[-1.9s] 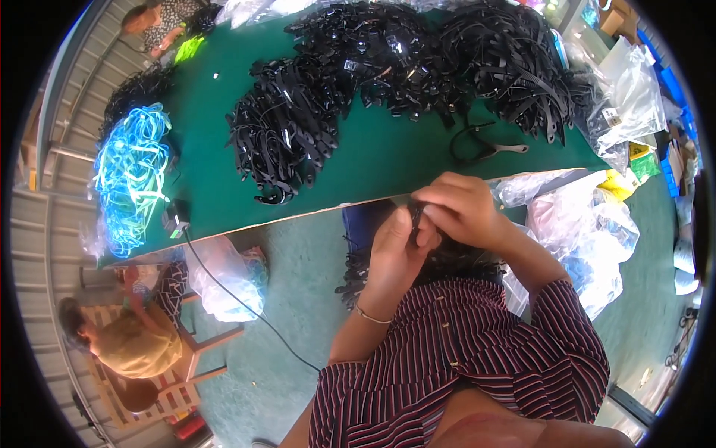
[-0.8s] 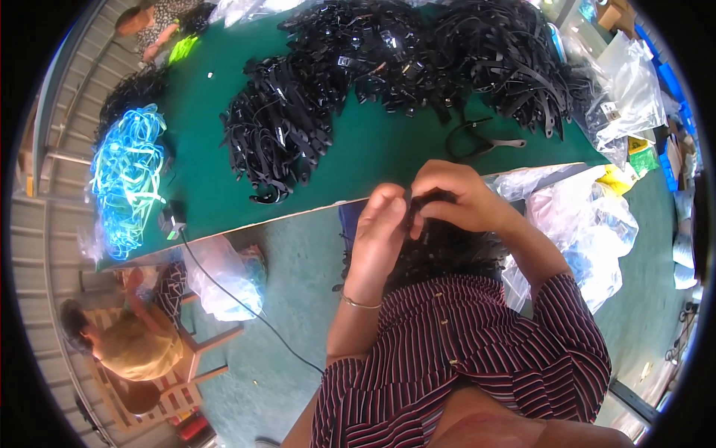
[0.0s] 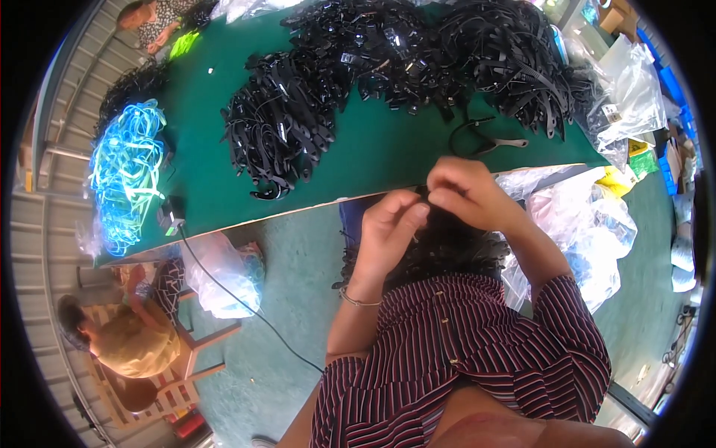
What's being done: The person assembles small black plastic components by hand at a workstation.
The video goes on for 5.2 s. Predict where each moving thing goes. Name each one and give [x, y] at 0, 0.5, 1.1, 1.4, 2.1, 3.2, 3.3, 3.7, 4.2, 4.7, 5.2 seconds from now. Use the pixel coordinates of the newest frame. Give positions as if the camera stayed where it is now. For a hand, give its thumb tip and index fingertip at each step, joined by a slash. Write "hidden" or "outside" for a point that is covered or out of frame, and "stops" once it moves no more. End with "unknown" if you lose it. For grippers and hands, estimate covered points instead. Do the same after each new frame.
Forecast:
black rubber strap with buckle: [424, 199] [446, 237] [454, 251] [445, 237] [429, 263] hidden hidden hidden hidden hidden hidden
black rubber strap: [482, 142] [482, 142] [482, 142] [482, 142] [482, 142] [474, 129] [488, 134] [489, 127] [485, 133] [413, 140] [387, 125]
left hand: [423, 207]/[423, 203] [448, 243]/[443, 242] [437, 243]/[440, 250] [430, 224]/[443, 230] [382, 288]/[389, 271] [280, 122]/[273, 123] [284, 108]/[272, 114] [265, 118]/[256, 118] [230, 96]/[239, 88] [316, 132]/[313, 124] [337, 149]/[322, 129]
right hand: [434, 195]/[439, 192] [451, 232]/[469, 239] [471, 237]/[478, 251] [441, 245]/[441, 227] [470, 263]/[467, 245] [487, 131]/[476, 115] [487, 134]/[481, 118] [480, 148]/[486, 115] [473, 159]/[478, 114] [385, 135]/[366, 146] [363, 124]/[349, 125]

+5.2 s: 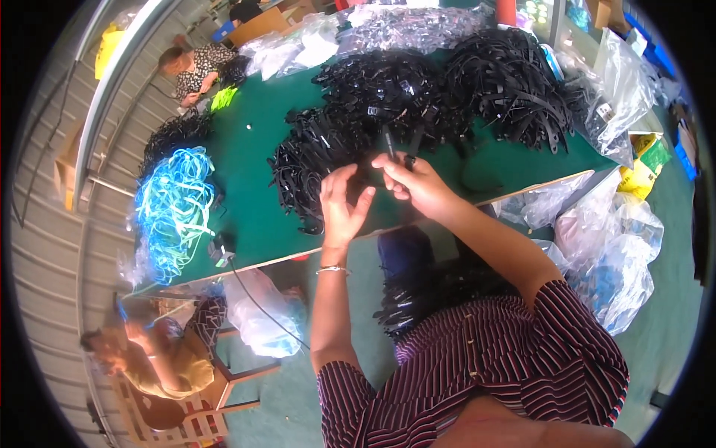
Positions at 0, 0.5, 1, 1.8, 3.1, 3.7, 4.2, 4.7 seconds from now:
black rubber strap: [407, 164] [504, 155] [524, 179] [511, 185] [480, 227] [469, 232] [463, 256] [465, 243]
small black plastic buckle: hidden hidden hidden [418, 159] [444, 238] [446, 243] [440, 257] [437, 256]
left hand: [370, 188]/[357, 172] [348, 181]/[341, 170] [385, 134]/[379, 122] [411, 164]/[416, 156] [427, 233]/[443, 232] [435, 244]/[438, 236] [426, 254]/[435, 255] [428, 261]/[430, 260]
right hand: [388, 164]/[377, 166] [490, 145]/[475, 142] [526, 153]/[505, 165] [488, 184]/[478, 182] [457, 238]/[452, 238] [463, 234]/[457, 239] [451, 261]/[448, 249] [447, 259]/[443, 249]

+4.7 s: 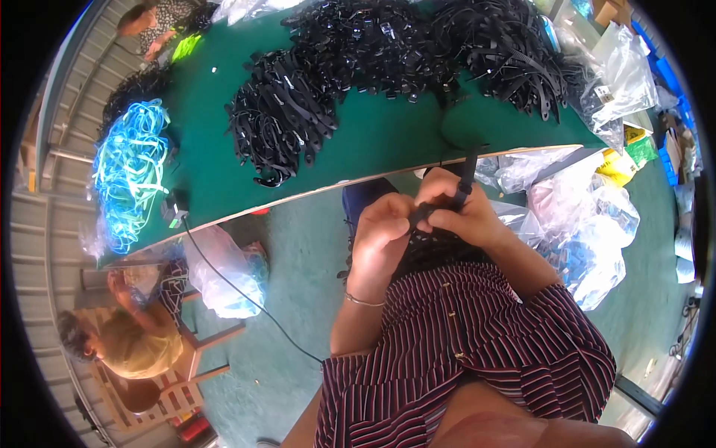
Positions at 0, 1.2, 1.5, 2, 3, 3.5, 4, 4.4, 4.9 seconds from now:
black rubber strap: [450, 203] [468, 212] [464, 205] [450, 213] [447, 217] [438, 211] [433, 210] [442, 198] [422, 215]
small black plastic buckle: [416, 216] [431, 235] [423, 224] [421, 223] [410, 231] [392, 209] [397, 204] [394, 203] [402, 212]
left hand: [405, 221]/[407, 220] [425, 235]/[428, 236] [407, 210]/[430, 224] [411, 218]/[421, 225] [400, 226]/[408, 231] [364, 203]/[377, 192] [413, 217]/[410, 202] [376, 205]/[404, 222] [378, 207]/[405, 232]
right hand: [428, 220]/[423, 207] [443, 225]/[458, 240] [441, 220]/[444, 215] [425, 232]/[421, 207] [429, 236]/[424, 211] [426, 220]/[416, 196] [427, 211]/[420, 195] [439, 197]/[437, 186] [430, 216]/[429, 207]

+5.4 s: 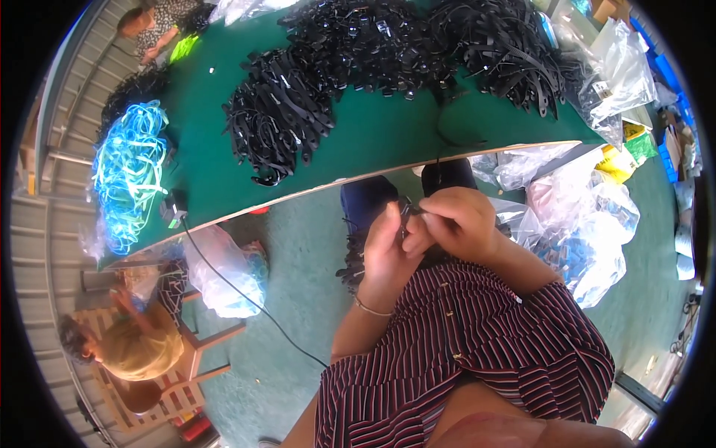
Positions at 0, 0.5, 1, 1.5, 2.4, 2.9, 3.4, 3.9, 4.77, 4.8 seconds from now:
black rubber strap: [418, 211] [415, 214] [418, 215] [422, 221] [417, 220] [426, 221] [421, 235] [431, 231] [443, 218] [444, 220]
left hand: [379, 204]/[408, 231] [391, 210]/[408, 223] [390, 216]/[414, 231] [412, 224]/[416, 220] [400, 224]/[400, 224] [413, 226]/[421, 221] [430, 239]/[427, 240] [408, 225]/[426, 235] [393, 257]/[401, 233] [390, 263]/[396, 241]
right hand: [428, 209]/[429, 202] [428, 212]/[414, 206] [423, 222]/[413, 207] [429, 217]/[432, 219] [421, 229]/[415, 216] [421, 222]/[414, 205] [426, 223]/[436, 227] [439, 214]/[447, 230] [477, 216]/[482, 204] [482, 218]/[486, 206]

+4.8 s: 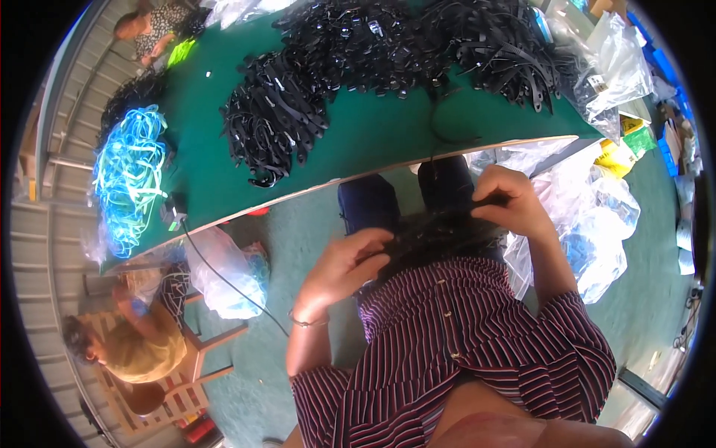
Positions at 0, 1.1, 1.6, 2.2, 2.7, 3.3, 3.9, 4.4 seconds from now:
black rubber strap: [434, 121] [433, 106] [467, 114] [366, 152] [447, 134] [459, 143] [448, 151] [435, 147]
small black plastic buckle: hidden hidden hidden hidden hidden hidden [376, 135] [363, 129]
small black plastic buckle: hidden hidden hidden hidden hidden hidden [397, 128] [370, 119]
left hand: [383, 262]/[389, 241] [300, 167]/[295, 159] [270, 125]/[265, 119] [356, 168]/[355, 155] [363, 94]/[358, 84] [368, 105]/[359, 104] [373, 134]/[375, 129] [360, 129]/[355, 122]
right hand: [475, 215]/[478, 203] [442, 112]/[437, 105] [471, 101]/[461, 86] [373, 128]/[361, 136] [437, 129]/[428, 138] [441, 147]/[434, 156] [431, 160]/[423, 165] [422, 152]/[420, 164]

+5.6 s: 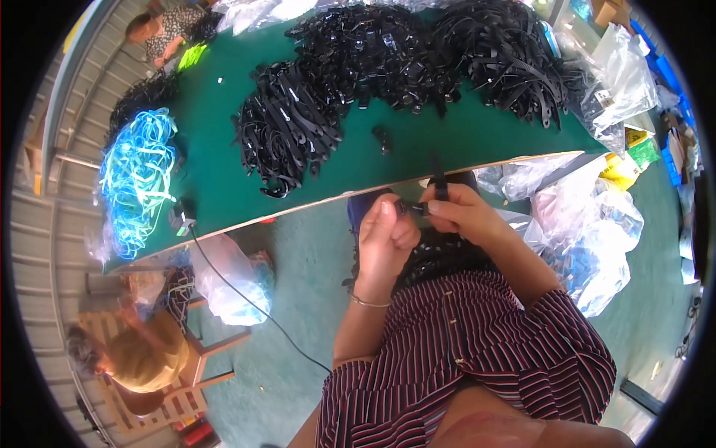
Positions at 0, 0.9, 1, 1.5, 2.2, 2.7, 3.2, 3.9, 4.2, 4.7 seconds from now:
black rubber strap: [440, 193] [447, 223] [451, 216] [443, 222] [445, 220] [434, 230] [451, 231] [431, 227] [428, 224] [416, 225]
small black plastic buckle: [404, 207] [422, 223] [424, 226] [416, 238] hidden hidden [422, 260] [408, 240] [401, 236] [383, 216]
left hand: [381, 203]/[400, 202] [413, 222]/[412, 219] [411, 223]/[412, 220] [406, 238]/[411, 239] [410, 236]/[401, 224] [426, 255]/[421, 257] [406, 254]/[419, 260] [397, 242]/[409, 241] [387, 236]/[398, 229] [378, 226]/[387, 216]
right hand: [431, 206]/[423, 210] [434, 224]/[436, 219] [439, 225]/[440, 223] [424, 248]/[423, 233] [428, 228]/[427, 217] [425, 243]/[434, 252] [447, 245]/[455, 258] [419, 251]/[415, 226] [417, 242]/[415, 218] [411, 235]/[407, 217]

